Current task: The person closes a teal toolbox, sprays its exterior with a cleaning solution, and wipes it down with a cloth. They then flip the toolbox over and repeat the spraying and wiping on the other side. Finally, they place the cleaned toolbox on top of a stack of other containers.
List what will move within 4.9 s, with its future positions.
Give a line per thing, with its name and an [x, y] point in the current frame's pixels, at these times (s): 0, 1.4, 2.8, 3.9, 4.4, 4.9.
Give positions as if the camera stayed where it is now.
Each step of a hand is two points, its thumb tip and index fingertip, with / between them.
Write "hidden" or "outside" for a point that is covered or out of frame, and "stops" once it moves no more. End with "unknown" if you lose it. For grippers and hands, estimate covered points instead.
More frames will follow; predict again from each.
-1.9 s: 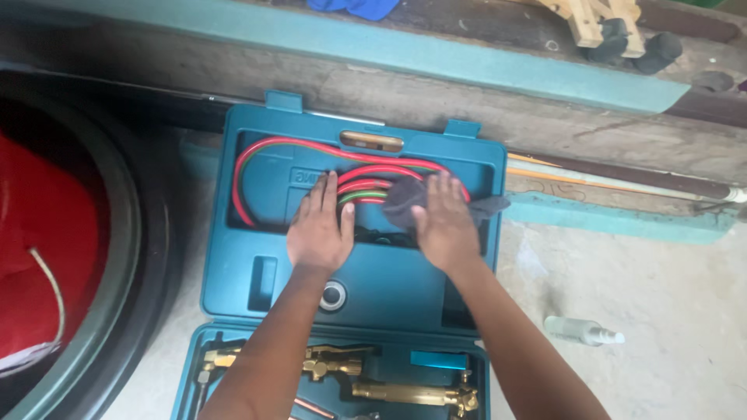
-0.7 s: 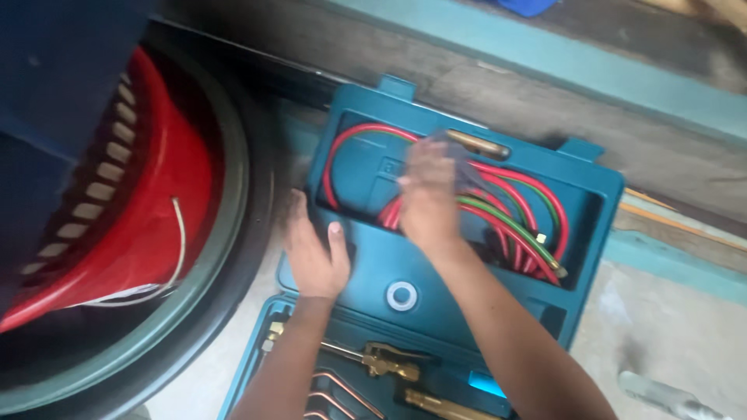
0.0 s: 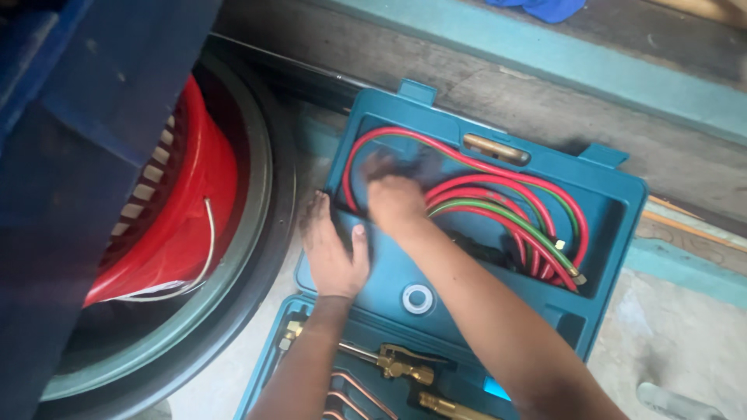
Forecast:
teal PROCUT toolbox: [441, 292] [441, 292] [443, 285] [451, 305] [448, 328] [441, 354]
dark gray cloth: [391, 173] [430, 200] [641, 298] stops
left hand: [359, 227]/[323, 197] [360, 228]/[322, 198] [366, 151]/[337, 132] [352, 129]/[317, 111] [274, 111]/[304, 121] [247, 147]/[279, 141]
right hand: [380, 201]/[369, 176] [446, 219]/[446, 207] [604, 232]/[575, 226] [694, 250]/[631, 231] [727, 273]/[651, 238] [731, 293]/[652, 258]

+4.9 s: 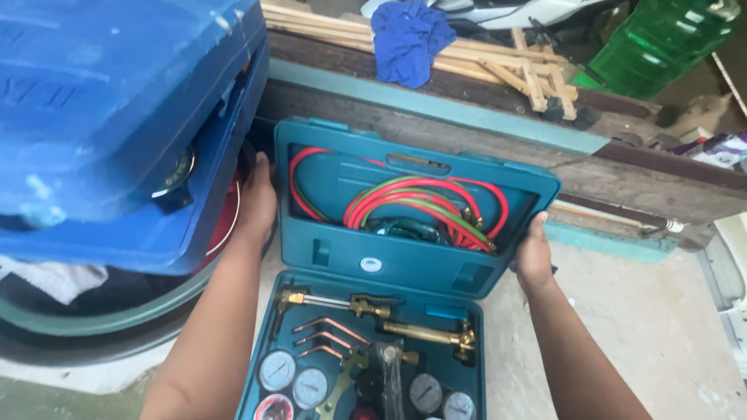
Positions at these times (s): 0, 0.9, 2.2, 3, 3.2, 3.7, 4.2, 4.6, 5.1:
teal PROCUT toolbox: [388, 280] [389, 319] outside [400, 393] [400, 391] [400, 379] [405, 383] [406, 380] [408, 386]
left hand: [259, 156]/[274, 163] [227, 204]/[259, 196] outside/[262, 409] outside outside outside outside outside outside
right hand: [544, 214]/[513, 212] [567, 252]/[523, 231] outside/[546, 400] outside/[527, 412] outside/[526, 410] outside outside outside outside

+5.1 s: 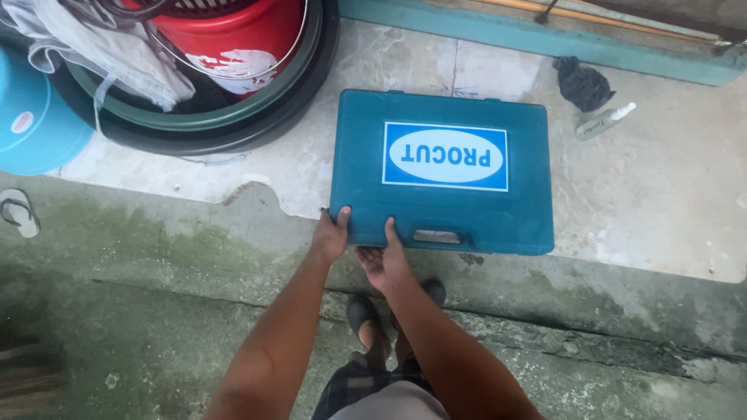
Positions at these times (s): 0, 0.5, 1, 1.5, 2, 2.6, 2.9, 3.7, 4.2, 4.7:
teal PROCUT toolbox: [442, 171] [443, 172] [437, 171] [448, 156] [437, 158] stops
small clear spray bottle: [605, 121] [605, 121] [605, 121] [605, 121] [595, 115] [594, 124] [584, 130] [577, 157] [572, 213] [562, 261]
left hand: [347, 208]/[328, 209] [345, 207]/[326, 208] [342, 206]/[326, 207] [453, 172]/[429, 135] [463, 164]/[435, 129] [463, 163]/[435, 129] [462, 163]/[434, 130] [462, 164]/[434, 131] [464, 172]/[434, 141] [479, 247]/[457, 217]
right hand: [392, 223]/[369, 233] [392, 221]/[369, 226] [464, 242]/[451, 247] [603, 167]/[606, 166] [579, 119]/[599, 109] [605, 107]/[587, 111] [597, 85]/[569, 122] [576, 118]/[563, 148] [565, 176]/[556, 204] [563, 225]/[549, 255]

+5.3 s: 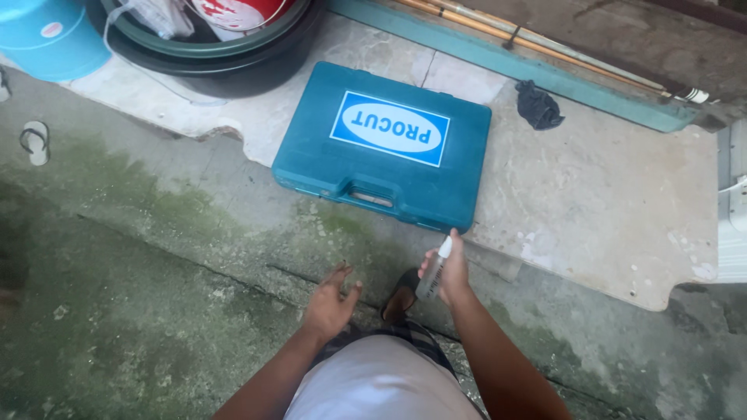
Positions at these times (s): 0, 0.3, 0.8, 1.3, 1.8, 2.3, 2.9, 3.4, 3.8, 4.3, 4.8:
small clear spray bottle: [433, 268] [412, 269] [377, 257] [384, 247] [368, 234] [345, 232] [323, 244] [307, 246] [285, 236] [263, 218] [302, 177]
left hand: [358, 282]/[351, 265] [358, 284]/[347, 275] [376, 226]/[388, 245] [391, 208]/[395, 236] [363, 203]/[373, 226] [336, 205]/[352, 223] [313, 216]/[325, 236] [295, 220]/[317, 233] [267, 216]/[294, 229] [247, 192]/[269, 208] [278, 169]/[317, 176]
right hand: [455, 232]/[433, 254] [431, 228]/[413, 250] [393, 232]/[381, 234] [395, 225]/[386, 233] [377, 223]/[372, 223] [360, 227]/[359, 231] [336, 236]/[336, 239] [326, 237]/[326, 237] [318, 233]/[319, 235] [302, 223]/[304, 223] [302, 193]/[304, 147]

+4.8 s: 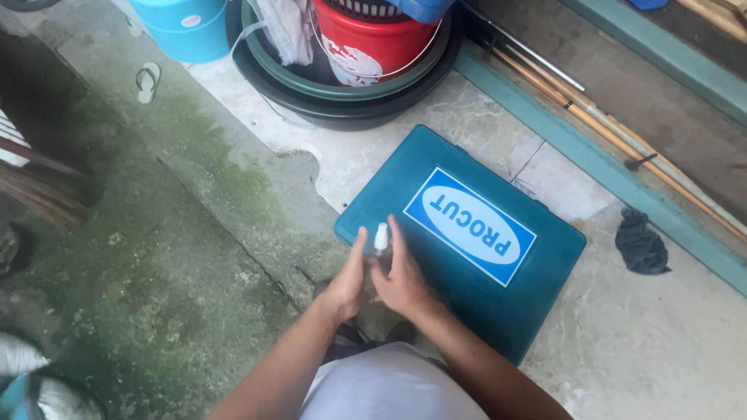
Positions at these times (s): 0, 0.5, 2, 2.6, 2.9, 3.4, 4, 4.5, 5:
small clear spray bottle: [379, 251] [407, 223] [444, 166] [490, 162] [516, 187] [556, 233] [540, 251] [461, 215] [441, 214]
left hand: [359, 232]/[391, 243] [378, 255]/[382, 263] [374, 195]/[362, 181] [387, 192]/[368, 176] [389, 192]/[370, 176] [390, 192]/[371, 175] [395, 193]/[384, 171] [388, 180]/[379, 168] [389, 179]/[385, 168]
right hand: [372, 262]/[393, 219] [394, 227]/[395, 193] [431, 153]/[431, 134] [478, 148]/[480, 130] [504, 170]/[507, 154] [548, 214]/[555, 197] [531, 228]/[537, 213] [450, 195]/[451, 177] [429, 193]/[431, 176]

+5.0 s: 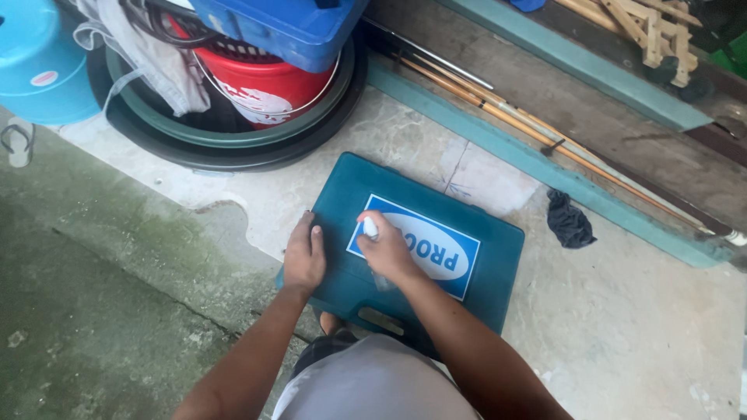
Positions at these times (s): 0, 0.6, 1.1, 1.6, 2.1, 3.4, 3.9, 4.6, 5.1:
small clear spray bottle: [377, 254] [368, 278] [399, 259] [420, 253] [428, 275] [474, 339] [489, 345] [497, 289] [464, 249]
left hand: [315, 228]/[310, 213] [311, 225]/[315, 214] [313, 232]/[318, 220] [334, 247]/[330, 231] [334, 272]/[328, 254] [411, 298]/[406, 273] [436, 301]/[432, 275] [446, 275]/[441, 251] [417, 266]/[403, 244]
right hand: [360, 236]/[359, 216] [345, 264]/[339, 245] [382, 240]/[381, 224] [405, 242]/[411, 214] [414, 267]/[418, 238] [461, 325]/[467, 297] [477, 328]/[487, 300] [481, 275]/[490, 252] [453, 249]/[455, 221]

